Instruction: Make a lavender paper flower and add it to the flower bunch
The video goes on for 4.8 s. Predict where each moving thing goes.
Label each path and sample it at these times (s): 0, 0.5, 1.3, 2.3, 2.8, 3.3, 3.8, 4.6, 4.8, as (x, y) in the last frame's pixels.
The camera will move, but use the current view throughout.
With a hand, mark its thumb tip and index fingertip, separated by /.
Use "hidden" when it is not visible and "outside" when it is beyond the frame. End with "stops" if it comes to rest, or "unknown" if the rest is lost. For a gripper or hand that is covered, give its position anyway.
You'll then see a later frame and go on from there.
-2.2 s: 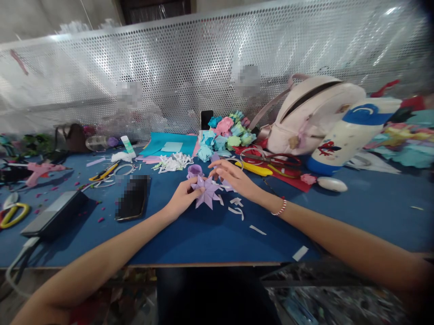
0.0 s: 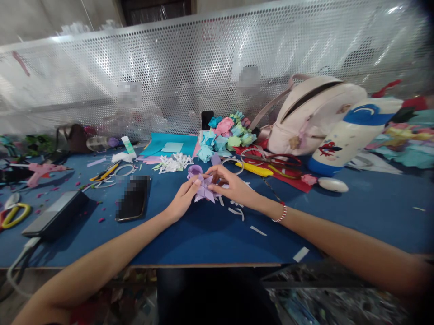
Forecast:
lavender paper star: (205, 188) (204, 189) (207, 187) (207, 181) (215, 199) (217, 189) (219, 187) (220, 185) (221, 175)
left hand: (203, 179)/(210, 178) (191, 172)/(208, 175) (206, 184)/(205, 176) (201, 176)/(207, 178) (209, 190)/(201, 163) (208, 188)/(203, 166) (209, 190)/(205, 167) (203, 190)/(206, 167) (185, 166)/(188, 156)
right hand: (208, 186)/(207, 176) (209, 185)/(211, 173) (213, 182)/(206, 181) (216, 169)/(214, 173) (220, 164)/(199, 173) (220, 182)/(204, 184) (219, 175)/(207, 185) (222, 173)/(205, 179) (224, 162)/(206, 167)

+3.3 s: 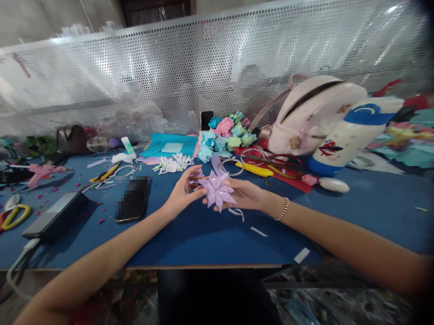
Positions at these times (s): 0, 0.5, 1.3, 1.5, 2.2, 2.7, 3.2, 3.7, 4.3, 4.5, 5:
lavender paper star: (217, 190) (219, 188) (220, 186) (221, 176) (229, 175) (218, 165) (204, 187) (203, 196) (202, 195) (200, 187) (200, 186)
lavender paper cup-shaped flower base: (195, 177) (195, 177) (195, 177) (195, 177) (196, 177) (203, 199) (202, 199) (202, 199) (202, 199) (202, 195) (208, 199)
left hand: (208, 189)/(203, 167) (208, 191)/(204, 168) (203, 191)/(206, 168) (184, 167)/(188, 156) (194, 178)/(196, 181) (200, 196)/(206, 192) (187, 188)/(189, 190) (190, 193)/(190, 201) (189, 188)/(188, 198) (188, 189)/(191, 189) (206, 205)/(207, 184)
right hand: (220, 183)/(204, 185) (219, 175)/(207, 185) (222, 173)/(205, 180) (224, 163)/(206, 168) (234, 164)/(220, 169) (221, 158)/(208, 161) (211, 196)/(193, 173) (211, 204)/(190, 185) (209, 200)/(191, 186) (208, 192)/(193, 181) (208, 183)/(193, 174)

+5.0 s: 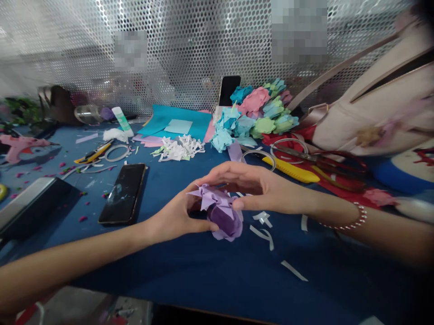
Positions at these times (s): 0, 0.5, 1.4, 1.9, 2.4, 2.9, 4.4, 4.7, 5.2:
lavender paper star: (214, 200) (223, 215) (223, 221) (226, 223) (226, 226) (225, 226) (225, 224) (225, 223) (223, 216)
lavender paper cup-shaped flower base: (224, 222) (224, 227) (225, 232) (227, 233) (227, 233) (226, 234) (226, 233) (226, 232) (225, 227)
left hand: (220, 228)/(223, 191) (212, 228)/(215, 186) (222, 233)/(222, 189) (216, 231)/(221, 185) (212, 231)/(220, 186) (210, 230)/(220, 185) (213, 231)/(221, 187) (214, 231)/(221, 186) (220, 227)/(217, 182)
right hand: (232, 207)/(206, 182) (234, 235)/(213, 200) (236, 240)/(211, 202) (239, 245)/(212, 209) (238, 244)/(212, 221) (249, 247)/(219, 221) (251, 248)/(232, 225) (248, 242)/(229, 224) (227, 233)/(227, 222)

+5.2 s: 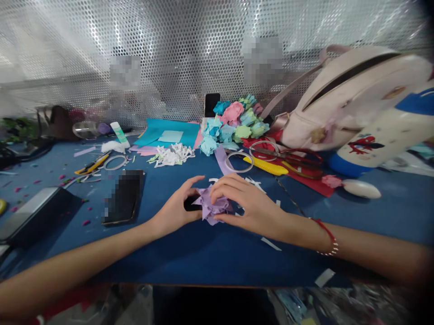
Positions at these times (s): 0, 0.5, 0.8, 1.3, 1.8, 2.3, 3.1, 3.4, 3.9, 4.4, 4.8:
lavender paper star: (210, 203) (209, 196) (203, 189) (206, 195) (203, 194) (198, 189) (198, 192) (197, 192) (200, 196) (198, 198) (196, 188)
lavender paper cup-shaped flower base: (213, 213) (212, 207) (207, 203) (209, 204) (206, 204) (201, 198) (200, 205) (200, 203) (203, 209) (200, 211) (201, 199)
left hand: (209, 213)/(205, 179) (207, 208)/(202, 173) (201, 204)/(200, 171) (215, 214)/(209, 181) (211, 214)/(212, 188) (199, 206)/(203, 182) (192, 216)/(205, 175) (188, 216)/(206, 178) (190, 219)/(207, 174) (188, 224)/(207, 173) (201, 215)/(196, 165)
right hand: (214, 216)/(213, 206) (213, 209)/(209, 191) (222, 197)/(217, 183) (217, 194)/(215, 198) (216, 200)/(215, 204) (219, 224)/(202, 207) (235, 213)/(213, 205) (225, 191)/(221, 184) (225, 201)/(218, 205) (243, 199)/(222, 206) (224, 179)/(215, 174)

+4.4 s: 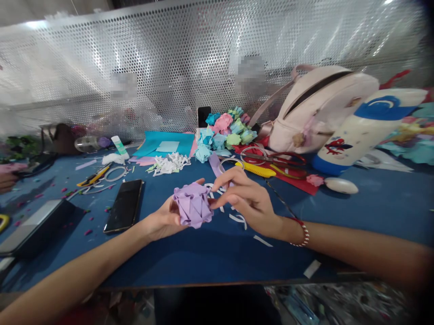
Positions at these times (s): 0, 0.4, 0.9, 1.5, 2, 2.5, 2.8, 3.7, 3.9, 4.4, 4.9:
lavender paper star: (193, 199) (192, 192) (195, 196) (196, 199) (200, 201) (202, 212) (203, 216) (203, 216) (206, 219) (199, 205) (197, 203)
lavender paper cup-shaped flower base: (195, 209) (196, 201) (198, 204) (199, 207) (202, 209) (200, 214) (202, 217) (201, 217) (205, 221) (201, 212) (199, 210)
left hand: (184, 220)/(201, 177) (196, 214)/(191, 171) (190, 206)/(185, 171) (183, 205)/(197, 181) (194, 214)/(199, 180) (202, 226)/(199, 177) (202, 227)/(203, 182) (201, 224)/(200, 180) (204, 230)/(204, 182) (198, 214)/(195, 172) (197, 208)/(194, 173)
right hand: (227, 195)/(212, 203) (215, 182)/(207, 178) (219, 188)/(203, 184) (215, 194)/(200, 193) (209, 198)/(200, 196) (208, 203)/(211, 204) (206, 206)/(208, 208) (207, 208)/(198, 200) (205, 210)/(198, 198) (209, 203)/(204, 198) (210, 208)/(202, 200)

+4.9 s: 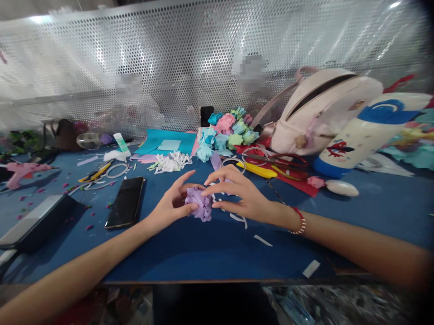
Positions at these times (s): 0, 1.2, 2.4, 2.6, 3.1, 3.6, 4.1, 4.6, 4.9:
lavender paper star: (199, 201) (192, 188) (189, 193) (190, 198) (194, 207) (190, 197) (187, 192) (186, 188) (190, 185)
lavender paper cup-shaped flower base: (201, 208) (194, 192) (192, 199) (192, 204) (194, 212) (192, 203) (189, 197) (187, 190) (190, 187)
left hand: (199, 206)/(196, 171) (193, 194)/(194, 177) (185, 184)/(195, 182) (189, 189)/(198, 185) (193, 193)/(203, 192) (190, 187)/(199, 185) (184, 182)/(195, 182) (178, 176)/(191, 176) (187, 198)/(190, 170)
right hand: (212, 206)/(204, 198) (214, 205)/(199, 197) (214, 194)/(199, 184) (210, 203)/(195, 194) (208, 213)/(197, 206) (217, 189)/(205, 181) (214, 188)/(202, 182) (212, 191)/(198, 182) (206, 196)/(196, 178)

